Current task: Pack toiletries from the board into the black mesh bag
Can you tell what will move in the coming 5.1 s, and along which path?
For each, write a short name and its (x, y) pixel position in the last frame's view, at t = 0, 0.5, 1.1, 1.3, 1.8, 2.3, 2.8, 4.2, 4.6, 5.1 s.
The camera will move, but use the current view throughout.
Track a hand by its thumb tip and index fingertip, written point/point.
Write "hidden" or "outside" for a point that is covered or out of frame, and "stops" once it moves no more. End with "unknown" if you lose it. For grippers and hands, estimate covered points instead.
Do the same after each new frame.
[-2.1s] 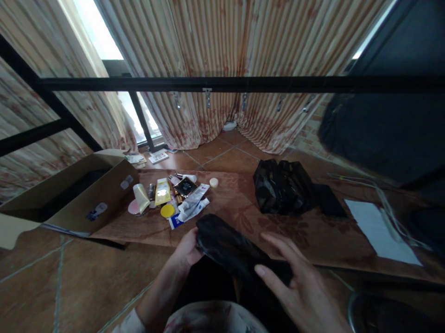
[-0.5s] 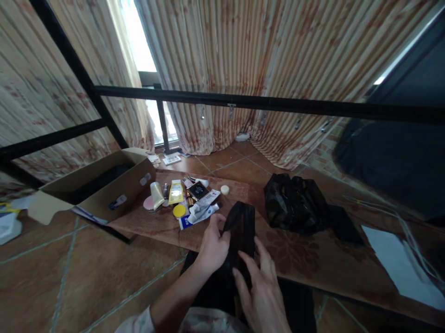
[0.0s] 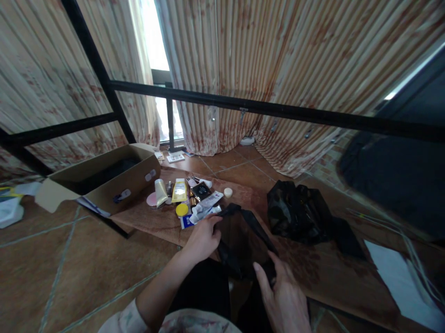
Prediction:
black mesh bag: (243, 242) (241, 238) (246, 242) (250, 244) (250, 248) (257, 247) (255, 247) (253, 239) stops
left hand: (218, 231)/(227, 222) (228, 247)/(231, 217) (233, 253)/(241, 224) (233, 259)/(247, 229) (235, 250)/(235, 223) (243, 247)/(249, 230) (237, 251)/(246, 231) (195, 233)/(197, 222) (156, 217)/(151, 206) (163, 207)/(152, 188)
right hand: (256, 265)/(267, 253) (253, 281)/(236, 264) (252, 250)/(257, 237) (260, 240)/(262, 230) (260, 240)/(265, 230) (249, 267)/(250, 254) (254, 263)/(256, 252) (251, 271)/(248, 251) (250, 268)/(247, 251) (249, 265)/(247, 247)

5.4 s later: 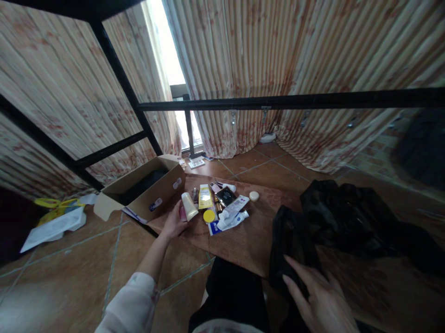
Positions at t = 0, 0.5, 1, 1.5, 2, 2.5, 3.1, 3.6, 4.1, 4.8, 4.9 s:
cream cosmetic tube: (189, 205) (197, 213) (192, 209) (182, 205) (186, 200) (185, 206) stops
round pink case: (184, 213) (194, 222) stops
square glittery gold compact: (226, 196) (226, 196) (226, 196) (226, 196) (226, 196) (226, 196) (231, 190) (279, 233) (295, 245) stops
left hand: (192, 222)/(183, 200) (206, 230)/(186, 205) (193, 207)/(187, 199) (183, 205)/(179, 194) (188, 202)/(187, 199) (225, 198)/(219, 188) (228, 197)/(228, 191) (267, 239)/(273, 235) (282, 254)/(296, 254) (288, 265)/(270, 223) (279, 258)/(267, 222)
right hand: (288, 278)/(285, 259) (285, 276)/(283, 258) (286, 275)/(282, 257) (287, 275)/(282, 257) (287, 274)/(282, 257) (282, 271)/(277, 253) (283, 271)/(277, 253) (280, 271)/(277, 250) (300, 273)/(289, 255) (307, 256)/(296, 252) (312, 255)/(298, 252)

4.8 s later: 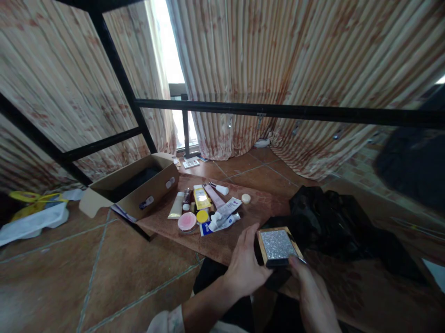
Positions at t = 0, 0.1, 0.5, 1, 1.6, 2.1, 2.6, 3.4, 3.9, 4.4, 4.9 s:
black mesh bag: (280, 228) (280, 228) (272, 248) (271, 262) (267, 254) (271, 250) (271, 256) stops
square glittery gold compact: (279, 246) (281, 245) (290, 247) (274, 240) (258, 233) hidden hidden hidden hidden hidden hidden
white and green toothpaste tube: (223, 218) (223, 218) (223, 218) (223, 218) (223, 218) (223, 218) (223, 218) (223, 218) (225, 220) (228, 216) (246, 219)
left hand: (274, 265)/(260, 225) (266, 259)/(256, 224) (254, 246)/(258, 234) (251, 261)/(252, 235) (256, 259)/(250, 234) (274, 284)/(263, 246) (228, 247)/(224, 229) (217, 231)/(214, 221) (215, 232)/(213, 224) (219, 227)/(218, 232) (230, 244)/(230, 244)
right hand: (292, 257)/(282, 253) (296, 256)/(284, 253) (304, 252)/(298, 256) (270, 231)/(270, 234) (281, 239)/(279, 230) (281, 265)/(285, 248) (284, 271)/(290, 252) (292, 275)/(293, 262) (292, 277)/(292, 263) (292, 276)/(291, 263) (295, 275)/(296, 261)

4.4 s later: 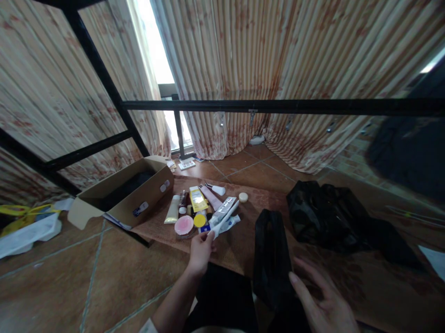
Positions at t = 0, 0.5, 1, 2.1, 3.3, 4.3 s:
black mesh bag: (271, 257) (271, 257) (271, 257) (273, 252) (276, 254) (278, 217)
white and green toothpaste tube: (225, 217) (244, 220) (339, 260) (270, 240) (275, 262) (278, 222)
left hand: (217, 229)/(217, 234) (229, 247)/(229, 246) (265, 262)/(263, 252) (261, 257)/(265, 240) (261, 263)/(270, 243) (267, 214)/(267, 203)
right hand: (293, 276)/(292, 261) (296, 274)/(296, 259) (319, 265)/(318, 264) (277, 252)/(282, 258) (301, 270)/(296, 237) (297, 222)/(294, 211)

